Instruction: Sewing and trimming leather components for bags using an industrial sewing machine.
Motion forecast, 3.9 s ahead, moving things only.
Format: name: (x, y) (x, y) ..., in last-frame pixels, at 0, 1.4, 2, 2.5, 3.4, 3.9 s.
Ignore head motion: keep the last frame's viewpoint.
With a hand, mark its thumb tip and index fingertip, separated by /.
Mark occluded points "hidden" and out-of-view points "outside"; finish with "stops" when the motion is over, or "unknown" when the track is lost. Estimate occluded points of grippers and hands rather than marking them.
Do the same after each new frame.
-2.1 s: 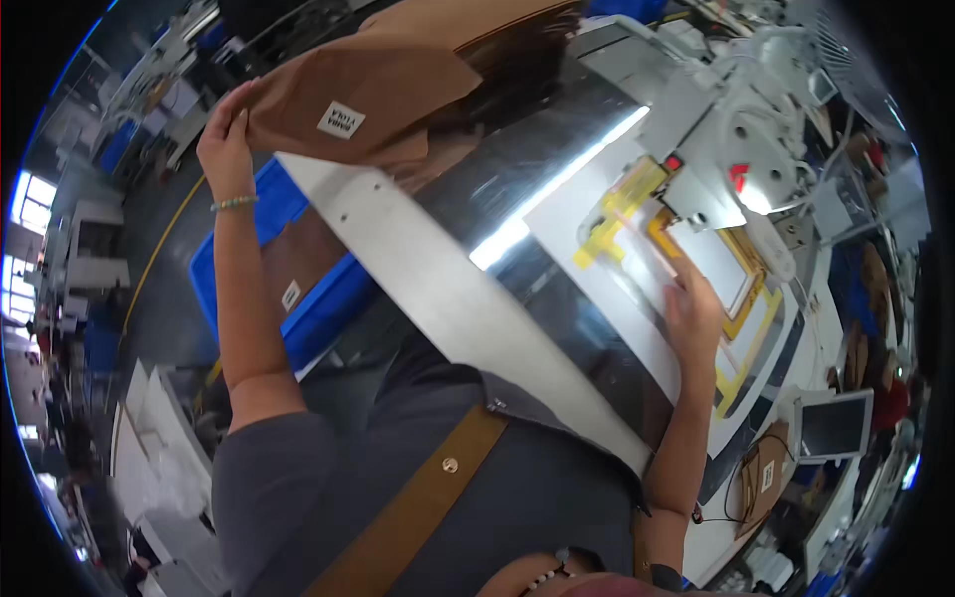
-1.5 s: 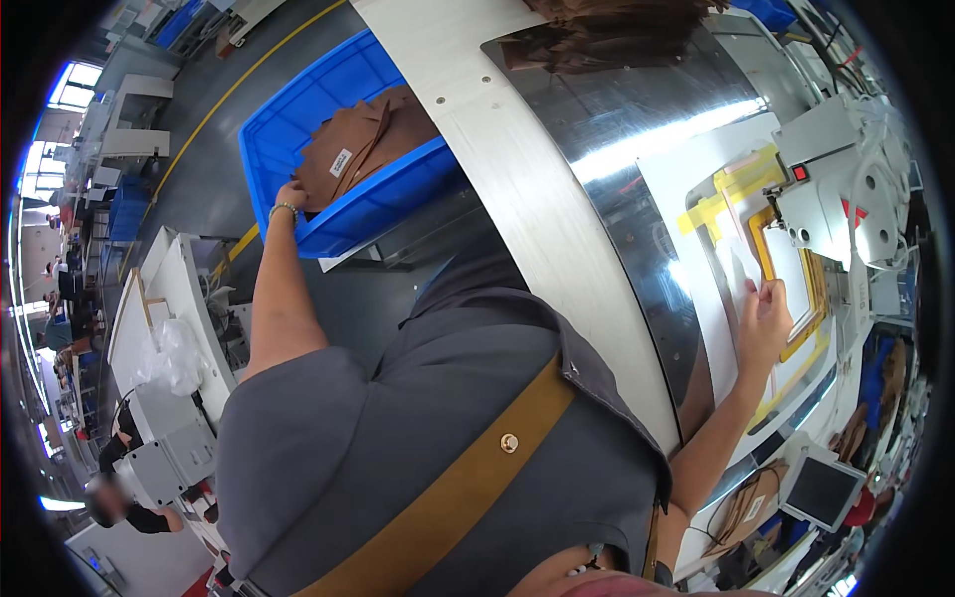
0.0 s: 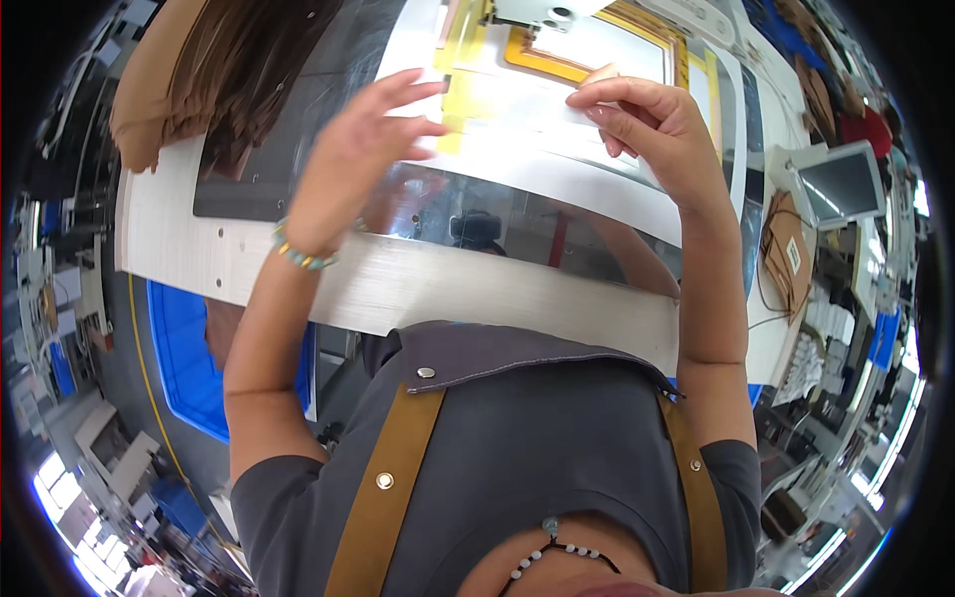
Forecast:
thin white strip: (540, 101) (554, 48) (605, 60) (598, 60) (595, 56) (575, 53)
left hand: (413, 114)/(426, 77) (514, 104)/(504, 54) (504, 94)/(501, 51) (511, 93)/(502, 52) (516, 95)/(507, 54) (473, 58)/(457, 32)
right hand: (590, 112)/(566, 102) (568, 54)/(564, 54) (662, 95)/(658, 96) (660, 95)/(657, 93) (654, 78)/(639, 82) (616, 60)/(585, 45)

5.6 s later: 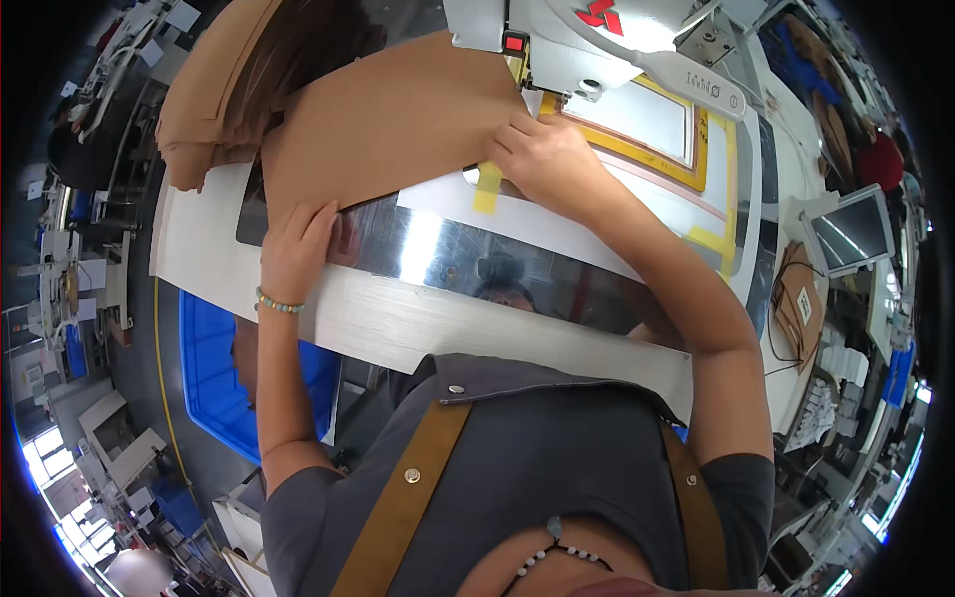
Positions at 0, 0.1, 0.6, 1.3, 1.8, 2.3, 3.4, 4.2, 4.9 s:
brown fabric panel: (391, 122) (394, 125) (508, 107) (657, 130) (677, 140) (659, 133) (701, 169) stops
small brown pocket piece with white label: (798, 304) (798, 304) (798, 304) (798, 304) (798, 304) (798, 304) (798, 304) (861, 257) (625, 104)
left hand: (330, 221)/(337, 205) (301, 235)/(305, 219) (343, 154)/(362, 131) (473, 131)/(505, 118) (482, 129)/(503, 122) (475, 148)/(487, 114) (472, 147)/(489, 113) outside (481, 115)/(500, 96)
right hand: (514, 164)/(504, 154) (507, 161)/(502, 156) (613, 182)/(614, 181) (716, 215)/(712, 198) (715, 228)/(718, 210) (708, 227)/(716, 203) (739, 238)/(746, 218) (858, 260)/(859, 260) (639, 105)/(635, 110)

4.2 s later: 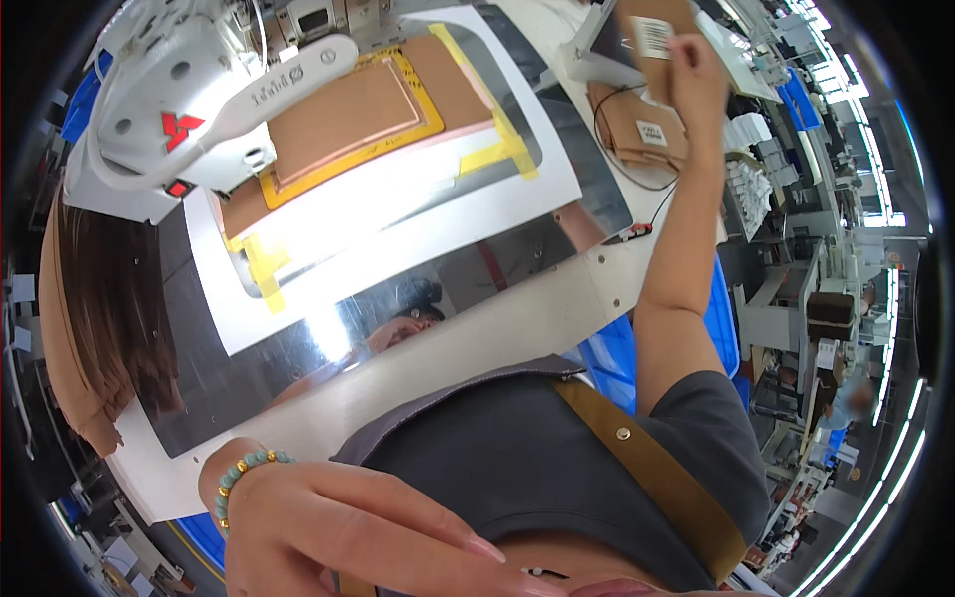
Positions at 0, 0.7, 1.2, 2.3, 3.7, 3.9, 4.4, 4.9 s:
brown fabric panel: (351, 131) (351, 131) (351, 131) (351, 131) (380, 152) (373, 163) (380, 188) (370, 192)
small brown pocket piece with white label: (660, 40) (331, 115) (319, 130) (336, 111) (336, 140) (340, 152) (349, 182) (359, 181)
left hand: outside (228, 235)/(232, 206) (238, 181)/(243, 165) (243, 170)/(250, 141) (223, 183)/(226, 165) (216, 185)/(217, 172) (231, 226)/(237, 218) (313, 224)/(317, 192)
right hand: (657, 46)/(659, 46) (339, 106)/(342, 111) (332, 126)/(322, 126) (309, 164)/(284, 180) (303, 146)/(280, 151) (308, 153)/(285, 161) (317, 182)/(299, 189) (434, 147)/(409, 134)

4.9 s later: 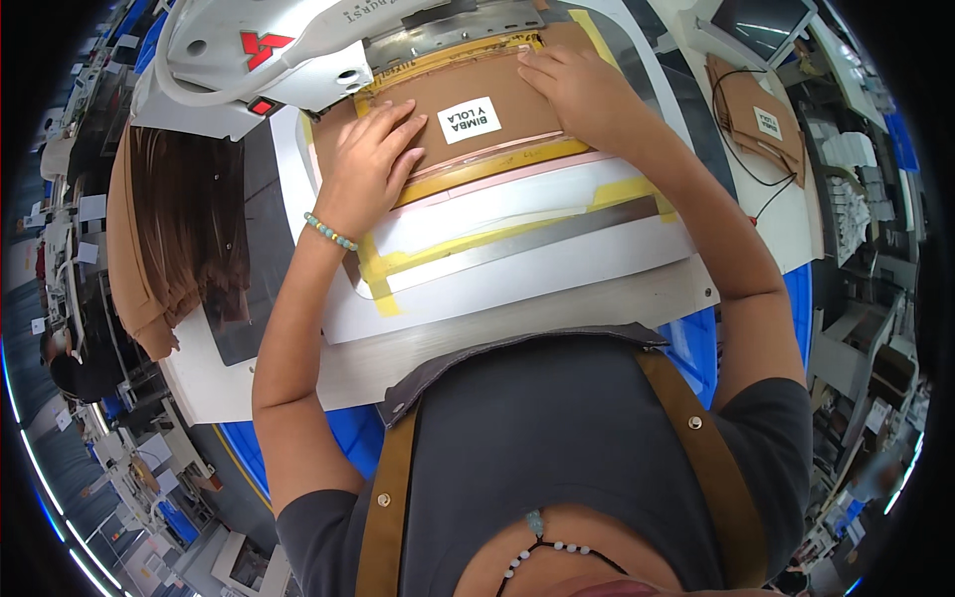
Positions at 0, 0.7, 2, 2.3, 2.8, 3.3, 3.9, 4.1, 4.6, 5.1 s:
brown fabric panel: (477, 122) (466, 121) (389, 146) (365, 157) (341, 167) (337, 167) (337, 162) (335, 159) (329, 133) (320, 112)
small brown pocket piece with white label: (467, 113) (472, 111) (391, 139) (371, 147) (344, 159) (339, 158) (340, 153) (340, 149) (332, 118) (322, 98)
left hand: (413, 151)/(421, 120) (430, 153)/(431, 114) (436, 149)/(422, 117) (415, 142)/(410, 112) (382, 148)/(381, 122) (387, 211)/(397, 172) (380, 204)/(393, 168) (378, 194)/(393, 162) (373, 155)/(385, 130) (362, 129)/(369, 109)
right hand: (550, 91)/(525, 74) (549, 89)/(525, 74) (473, 108)/(446, 88) (455, 116)/(427, 98) (490, 121)/(467, 107) (430, 138)/(387, 131) (434, 141)/(390, 130) (447, 133)/(405, 123) (478, 97)/(447, 86) (481, 98)/(455, 86)

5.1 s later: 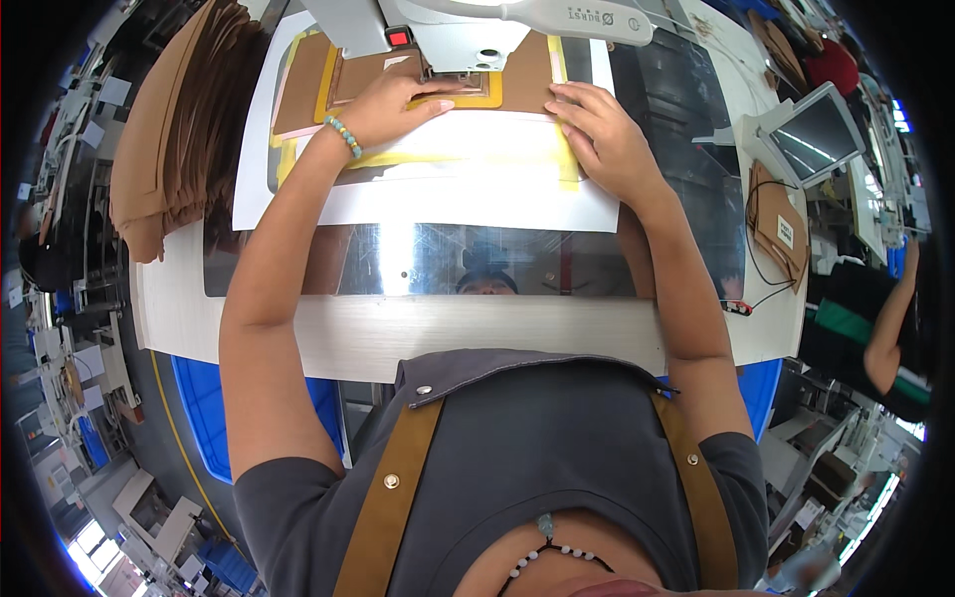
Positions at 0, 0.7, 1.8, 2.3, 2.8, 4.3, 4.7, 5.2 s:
brown fabric panel: (410, 75) (415, 76) (538, 85) (443, 82) (203, 284) (269, 387) (269, 382) hidden
small brown pocket piece with white label: (406, 64) (406, 69) (545, 72) (495, 58) (193, 286) (267, 377) (267, 373) hidden
thin white strip: hidden hidden (499, 149) (489, 142) (523, 85) (508, 127) (513, 126) (547, 67)
left hand: (443, 108)/(453, 93) (303, 98)/(297, 75) (428, 79)/(414, 84) (342, 83)/(344, 70) (163, 382)/(145, 375) (251, 428)/(252, 432) (283, 424)/(293, 431) (187, 250)/(182, 235)
right hand: (570, 127)/(552, 107) (577, 139)/(561, 122) (529, 145)/(534, 144) (532, 135)/(533, 129) (544, 109)/(542, 110) (539, 129)/(528, 122) (547, 132)/(536, 124) (579, 65)/(575, 62)

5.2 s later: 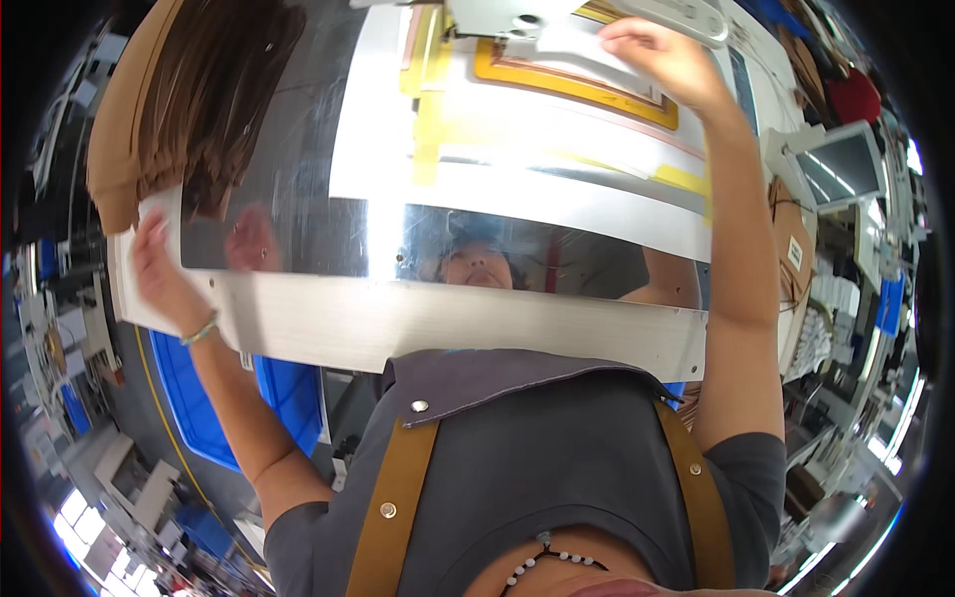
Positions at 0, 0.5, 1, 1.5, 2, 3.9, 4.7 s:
brown fabric panel: hidden hidden hidden hidden hidden (181, 4) (280, 104)
thin white strip: (576, 45) (535, 52) (574, 59) (578, 62) (576, 63) hidden hidden
left hand: (160, 229)/(155, 211) (483, 127)/(472, 75) (482, 116)/(471, 68) (473, 111)/(467, 66) (476, 111)/(468, 64) (152, 52)/(147, 48) (305, 175)/(327, 144)
right hand: (613, 48)/(608, 43) (561, 66)/(555, 63) (628, 42)/(615, 33) (645, 95)/(640, 94) (656, 92)/(648, 98) (655, 95)/(652, 88) (589, 108)/(574, 93)

